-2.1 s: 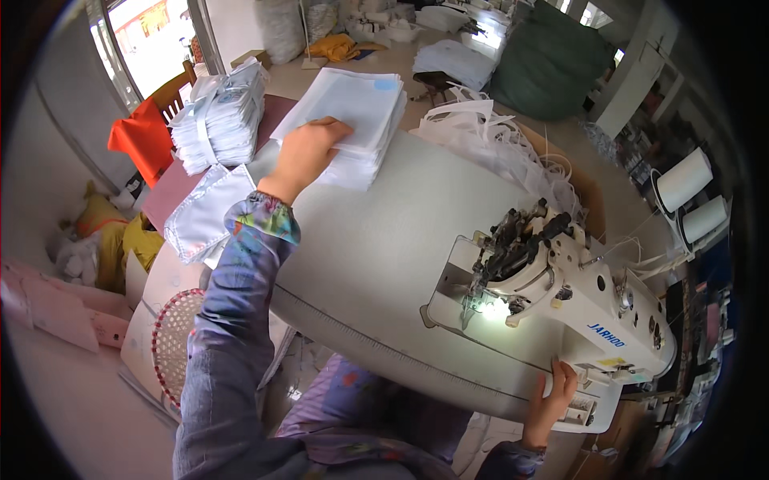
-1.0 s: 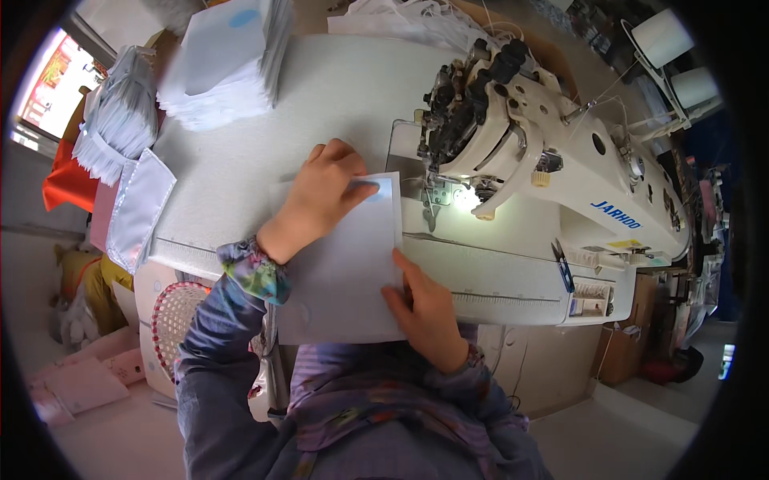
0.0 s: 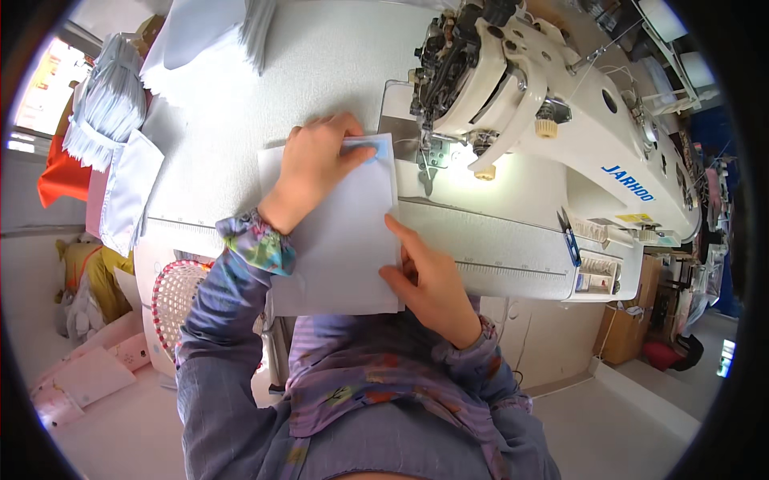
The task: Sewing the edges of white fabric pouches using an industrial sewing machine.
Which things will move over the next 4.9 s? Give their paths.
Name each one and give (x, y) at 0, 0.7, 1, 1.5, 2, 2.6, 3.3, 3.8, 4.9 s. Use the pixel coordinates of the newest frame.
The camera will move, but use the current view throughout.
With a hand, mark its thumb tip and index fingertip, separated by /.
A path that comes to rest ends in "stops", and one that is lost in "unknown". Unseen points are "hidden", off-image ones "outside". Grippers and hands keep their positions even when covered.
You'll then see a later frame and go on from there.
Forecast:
white fabric pouch with blue dot: (333, 226) (359, 218) (359, 215) (358, 210) (357, 207) (359, 173) (364, 102) (363, 89) (352, 204)
left hand: (366, 149)/(353, 139) (416, 196)/(419, 153) (418, 193)/(418, 155) (380, 280)/(394, 252) (373, 301)/(405, 278) (378, 264)/(403, 243) (384, 175)/(407, 158) (390, 151)/(406, 145) (399, 199)/(408, 159)
right hand: (385, 273)/(387, 217) (402, 274)/(414, 224) (404, 275)/(417, 227) (409, 295)/(426, 244) (427, 273)/(430, 237) (419, 208)/(428, 166) (425, 208)/(427, 170) stops

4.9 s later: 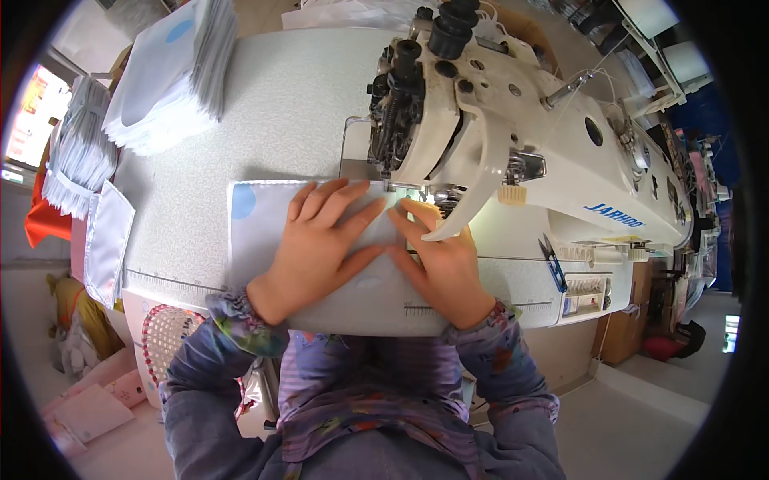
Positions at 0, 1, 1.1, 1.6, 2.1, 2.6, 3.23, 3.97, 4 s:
white fabric pouch with blue dot: (320, 254) (322, 211) (322, 209) (331, 223) (345, 216) (348, 169) (344, 124) (316, 231) (316, 232)
left hand: (368, 245)/(374, 203) (329, 215)/(366, 209) (330, 211)/(366, 206) (343, 227)/(371, 203) (364, 273)/(378, 240) (347, 233)/(373, 231) (350, 180)/(372, 186) (375, 260)/(375, 210) (374, 262)/(374, 211)
right hand: (397, 251)/(396, 217) (380, 256)/(386, 211) (379, 257)/(384, 211) (392, 247)/(387, 209) (394, 250)/(391, 213) (393, 256)/(392, 219) (390, 254)/(393, 208) (402, 254)/(396, 224) (401, 258)/(395, 226)

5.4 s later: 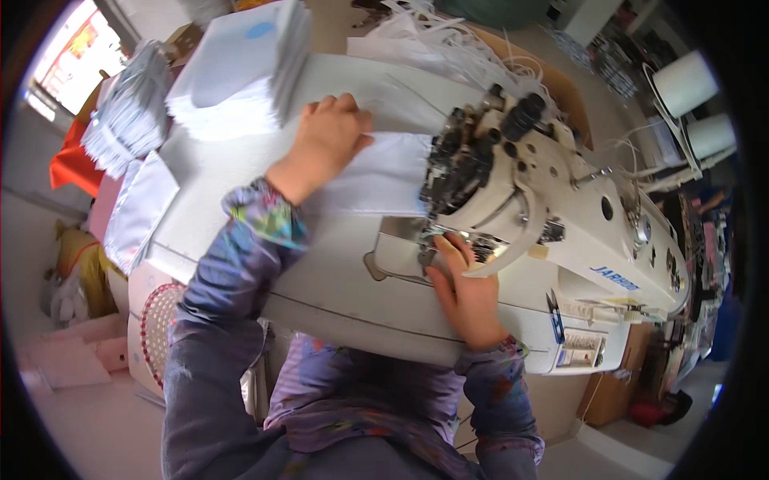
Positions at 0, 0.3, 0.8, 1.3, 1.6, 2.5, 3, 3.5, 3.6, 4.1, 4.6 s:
white fabric pouch with blue dot: (364, 174) (216, 199) (163, 200) (157, 204) (140, 213) stops
white fabric pouch with blue dot: (237, 54) (237, 54) (237, 54) (237, 54) (237, 54) (279, 197) (335, 294) (336, 279) (335, 279) (343, 296) (358, 285)
left hand: (363, 141)/(358, 133) (168, 195)/(163, 196) (148, 206)/(134, 203) (136, 212)/(139, 230) (160, 156)/(139, 134) (277, 279)/(287, 248) (354, 242)/(341, 221) (379, 218)/(360, 204) (378, 217)/(360, 198) (385, 265)/(395, 237) (409, 270)/(421, 237)
right hand: (436, 273)/(442, 242) (443, 271)/(444, 239) (446, 266)/(448, 238) (445, 267)/(449, 238) (443, 268)/(447, 239) (410, 304)/(412, 267) (377, 314)/(393, 266) (375, 310)/(396, 261) (374, 310)/(395, 262) (371, 331)/(396, 288) (385, 328)/(405, 289)

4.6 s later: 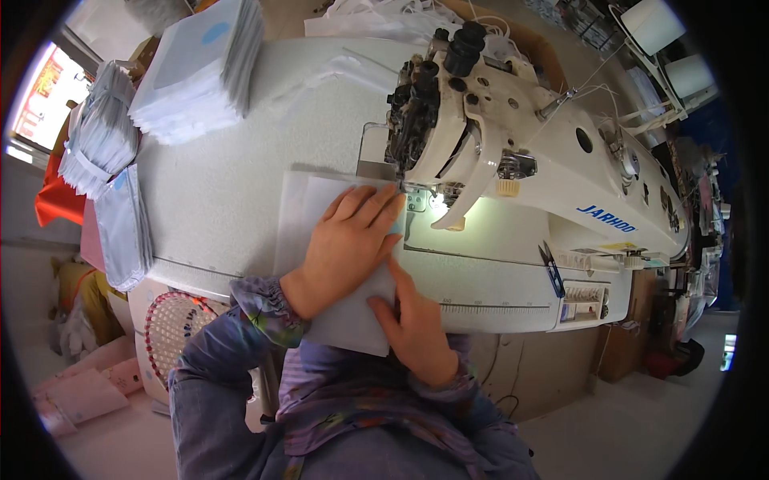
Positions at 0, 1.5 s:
left hand: (390, 239)/(397, 202) (378, 274)/(386, 246)
right hand: (374, 301)/(388, 258) (428, 294)/(420, 269)

